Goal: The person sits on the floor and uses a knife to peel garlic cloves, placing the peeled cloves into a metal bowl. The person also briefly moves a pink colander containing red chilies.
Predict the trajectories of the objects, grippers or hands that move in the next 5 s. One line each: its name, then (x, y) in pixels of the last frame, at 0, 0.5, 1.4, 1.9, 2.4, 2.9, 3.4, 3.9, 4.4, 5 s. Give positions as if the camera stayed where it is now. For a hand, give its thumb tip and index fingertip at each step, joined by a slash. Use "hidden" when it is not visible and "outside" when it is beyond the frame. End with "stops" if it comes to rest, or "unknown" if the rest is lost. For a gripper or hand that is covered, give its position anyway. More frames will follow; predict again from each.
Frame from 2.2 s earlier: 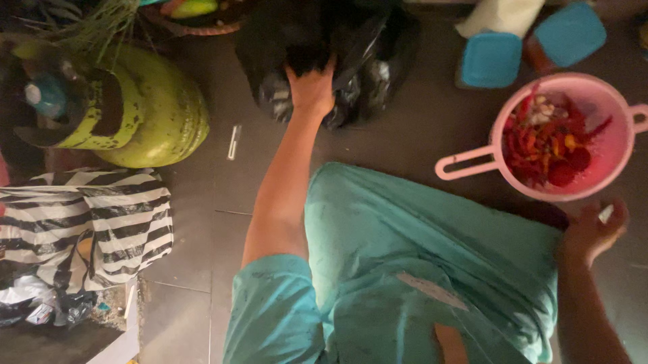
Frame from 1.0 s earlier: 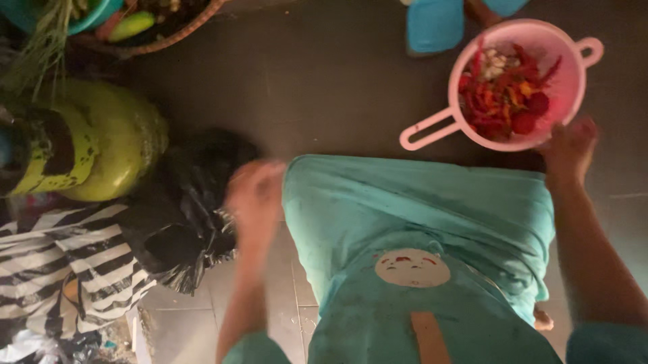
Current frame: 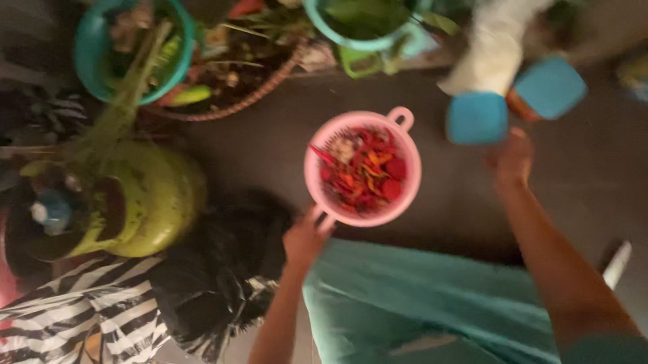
pink colander of red chilies: (362, 169) (356, 163) (357, 206) (360, 203) (360, 203) (360, 203) (360, 203) (360, 203) (360, 203) (328, 177)
kitchen knife: (615, 269) (615, 269) (615, 269) (615, 269) (615, 269) (615, 269) (615, 269) (615, 269) (615, 269) (601, 270)
garlic bulb: (342, 150) (342, 150) (342, 150) (342, 150) (342, 150) (333, 148) (323, 146) (348, 164) (424, 198) (421, 209)
left hand: (334, 221)/(322, 205) (324, 213)/(314, 198) (323, 261)/(299, 239) outside/(313, 342) (353, 218)/(337, 193) (345, 169)/(347, 159) (349, 167)/(342, 154) (369, 188)/(356, 173) (435, 216)/(427, 195) (374, 196)/(373, 185)
right hand: (505, 137)/(502, 134) (424, 130)/(430, 118) (356, 189)/(355, 176) (385, 267)/(389, 242) (408, 285)/(402, 259) (444, 249)/(442, 238) (436, 249)/(434, 237) (445, 240)/(452, 224) (459, 217)/(459, 205) (592, 276)/(597, 265)

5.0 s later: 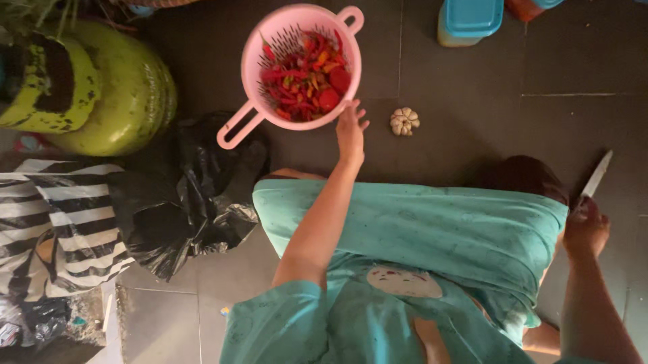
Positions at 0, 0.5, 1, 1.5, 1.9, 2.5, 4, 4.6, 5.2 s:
kitchen knife: (590, 190) (484, 111) (459, 103) stops
garlic bulb: (404, 121) (406, 122) (418, 130) (416, 173) (415, 173) (437, 161) (394, 123) stops
garlic clove: hidden hidden hidden hidden hidden (440, 213) (258, 280) stops
left hand: (353, 102)/(355, 96) (404, 128)/(413, 123) (416, 143)/(406, 114) (421, 182)/(404, 167) (420, 187)/(402, 168) (409, 162)/(409, 156) (180, 264)/(149, 274) (244, 297)/(258, 320) (237, 292)/(252, 318)
right hand: (579, 194)/(587, 182) (488, 124)/(493, 113) (424, 127)/(418, 136) (414, 182)/(401, 168) (419, 162)/(414, 170) (453, 145)/(429, 154) (461, 116)/(463, 106) outside outside

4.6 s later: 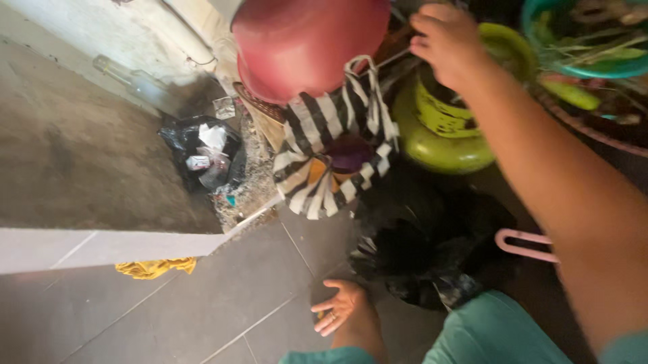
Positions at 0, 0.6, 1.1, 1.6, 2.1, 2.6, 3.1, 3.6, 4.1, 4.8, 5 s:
large pinkish-red plastic basin: (309, 42) (288, 47) (285, 45) (281, 61) (259, 70) (259, 70) (259, 70) (259, 70) hidden hidden hidden
metal bowl: hidden (310, 87) (310, 87) (297, 104) (304, 85) (372, 82) (589, 201) outside outside outside outside
left hand: (325, 289)/(311, 316) (324, 280)/(308, 309) (323, 280)/(306, 307) (323, 286)/(309, 313) (318, 285)/(304, 313) (316, 282)/(302, 311) (297, 287)/(285, 320) (326, 311)/(315, 310) outside outside outside
right hand: (419, 28)/(420, 17) (357, 15)/(356, 26) (345, 37)/(346, 44) (319, 58)/(321, 64) (330, 52)/(333, 58) (362, 151)/(366, 152) (468, 244)/(471, 241) outside outside outside outside

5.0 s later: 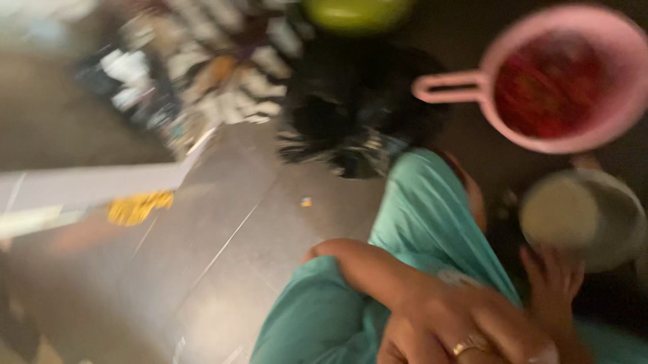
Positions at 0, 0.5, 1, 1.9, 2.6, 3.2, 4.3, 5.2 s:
kitchen knife: (635, 128) (635, 128) outside (563, 197) (587, 191) (567, 189) (554, 192) (545, 191)
garlic clove: (509, 197) hidden hidden (550, 200) (547, 210) (533, 204) (536, 196) (532, 191)
left hand: outside (492, 216)/(510, 193) (495, 194)/(503, 186) (536, 192)/(544, 196) (536, 198)/(537, 208) (526, 209)/(530, 202) (525, 191)/(535, 194) (525, 184)/(529, 184)
right hand: (514, 277)/(528, 249) (613, 273)/(644, 268) (625, 280)/(622, 294) (555, 227)/(576, 208) (574, 216)/(571, 204) (553, 218)/(550, 204) (542, 220)/(559, 203) (531, 214)/(568, 196)

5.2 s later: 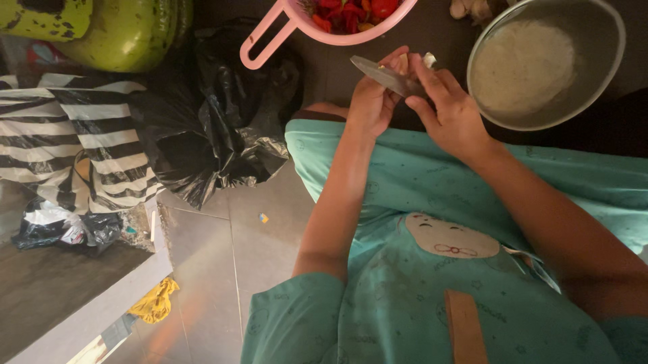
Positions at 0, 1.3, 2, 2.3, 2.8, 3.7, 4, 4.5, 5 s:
kitchen knife: (393, 80) (410, 56) (430, 76) (427, 65) (423, 48) (395, 65) (428, 33) (391, 64) (391, 86)
garlic clove: (403, 64) (398, 67) (417, 82) (398, 67) (401, 68) (403, 62) (404, 69) (398, 67) (391, 64)
left hand: (394, 62)/(403, 50) (403, 73)/(405, 65) (408, 74)/(418, 64) (396, 76)/(401, 57) (399, 77)/(394, 65) (397, 73)/(398, 60) (397, 73)/(402, 59) (392, 71)/(407, 61) (382, 67)/(394, 47)
right hand: (409, 102)/(420, 59) (425, 85)/(427, 60) (450, 75)/(429, 82) (451, 66)/(442, 69) (434, 63)/(423, 52) (425, 86)/(422, 53) (436, 67)/(433, 37) (418, 86)/(411, 59) (410, 107)/(420, 56)

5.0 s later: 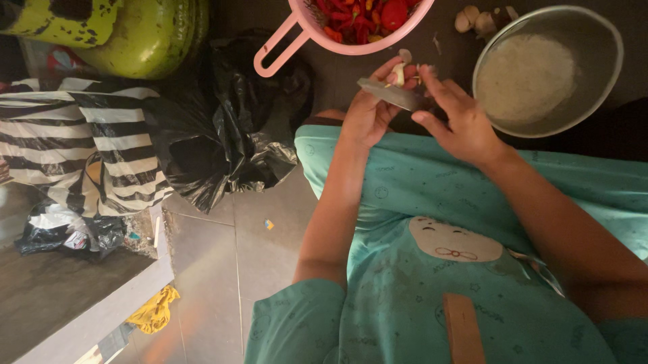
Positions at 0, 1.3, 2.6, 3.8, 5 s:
kitchen knife: (397, 96) (409, 72) (473, 65) (413, 90) (417, 82)
garlic clove: (398, 75) (403, 85) hidden (513, 88) (513, 88)
left hand: (388, 79)/(400, 61) (391, 84)/(406, 76) (463, 94)/(467, 85) (411, 86)/(421, 69) (414, 86)/(417, 87)
right hand: (415, 117)/(425, 69) (431, 94)/(430, 66) (476, 86)/(483, 76) (435, 112)/(435, 75) (439, 104)/(433, 76)

